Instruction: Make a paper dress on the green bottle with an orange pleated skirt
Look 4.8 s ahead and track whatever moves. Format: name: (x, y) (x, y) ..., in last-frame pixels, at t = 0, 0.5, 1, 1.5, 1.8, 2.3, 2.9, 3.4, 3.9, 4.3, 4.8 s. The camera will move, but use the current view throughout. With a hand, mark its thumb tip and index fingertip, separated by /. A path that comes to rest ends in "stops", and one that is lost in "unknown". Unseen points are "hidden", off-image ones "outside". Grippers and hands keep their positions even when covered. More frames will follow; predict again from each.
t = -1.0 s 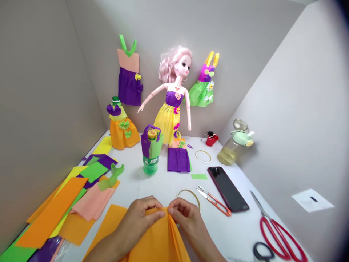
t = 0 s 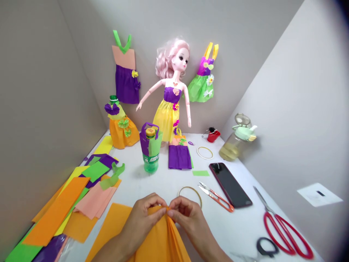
large orange crepe paper sheet: (154, 240) (154, 240) (155, 241) (157, 241) (158, 242) (159, 242) (160, 243) (161, 243) (162, 242) (161, 241) (162, 244)

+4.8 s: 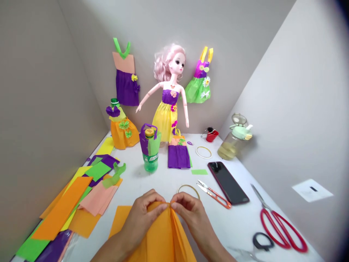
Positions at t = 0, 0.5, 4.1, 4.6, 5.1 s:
large orange crepe paper sheet: (161, 237) (160, 242) (193, 227) (193, 228) (192, 233)
right hand: (170, 203)/(171, 206) (168, 207)/(169, 209) (205, 189)/(202, 193) (205, 188)/(200, 191) (193, 200)/(191, 200)

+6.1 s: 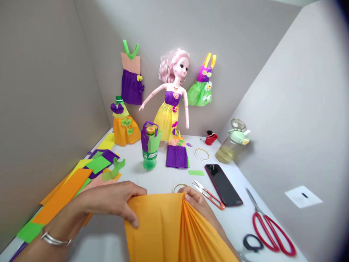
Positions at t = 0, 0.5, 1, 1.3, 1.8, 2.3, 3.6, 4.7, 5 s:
large orange crepe paper sheet: (174, 229) (175, 218) (174, 215) (175, 218) (172, 218) (173, 221) (166, 226) stops
left hand: (139, 226)/(141, 211) (133, 220)/(151, 201) (153, 187)/(162, 184) (160, 200)/(169, 193) (157, 185)/(161, 188) (170, 195)/(163, 200) (168, 201)/(166, 208) (168, 200)/(165, 209) (167, 199)/(161, 207)

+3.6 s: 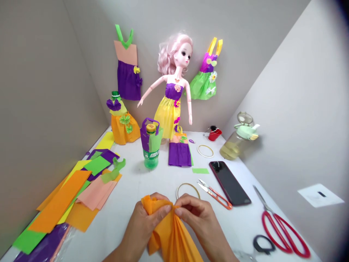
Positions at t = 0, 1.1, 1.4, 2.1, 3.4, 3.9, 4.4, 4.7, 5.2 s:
large orange crepe paper sheet: (172, 234) (173, 236) (173, 235) (173, 235) (176, 244) (169, 242) (166, 242) (169, 241) (169, 240)
left hand: (173, 205)/(170, 212) (173, 204)/(170, 213) (172, 204)/(165, 212) (172, 207)/(167, 215) (177, 211)/(170, 216) (180, 218)/(172, 217) (180, 219)/(173, 218) (181, 220)/(172, 221) (180, 221)/(171, 222)
right hand: (174, 208)/(174, 212) (175, 204)/(178, 209) (178, 204)/(179, 209) (176, 206)/(178, 211) (175, 205)/(177, 209) (178, 210)/(175, 216) (175, 211)/(174, 214) (175, 213)/(176, 220) (174, 217)/(175, 220)

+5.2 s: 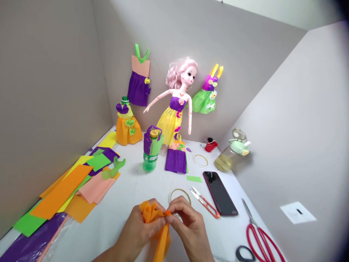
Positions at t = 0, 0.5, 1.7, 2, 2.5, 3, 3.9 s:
large orange crepe paper sheet: (160, 234) (160, 227) (158, 227) (161, 230) (160, 222) (160, 226) (160, 225)
left hand: (172, 219)/(163, 220) (170, 215)/(164, 213) (163, 206)/(158, 206) (165, 209)/(158, 211) (165, 208)/(161, 215) (166, 212)/(160, 216) (166, 212)/(162, 217)
right hand: (166, 215)/(167, 217) (170, 208)/(170, 214) (170, 207)/(170, 211) (168, 211)/(167, 213) (169, 208)/(168, 214) (165, 209)/(167, 213) (167, 212)/(168, 215)

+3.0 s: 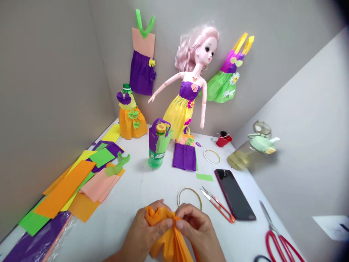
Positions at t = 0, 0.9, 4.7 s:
large orange crepe paper sheet: (169, 239) (170, 238) (219, 252)
left hand: (176, 220)/(169, 224) (176, 222)/(171, 224) (184, 249)/(196, 229)

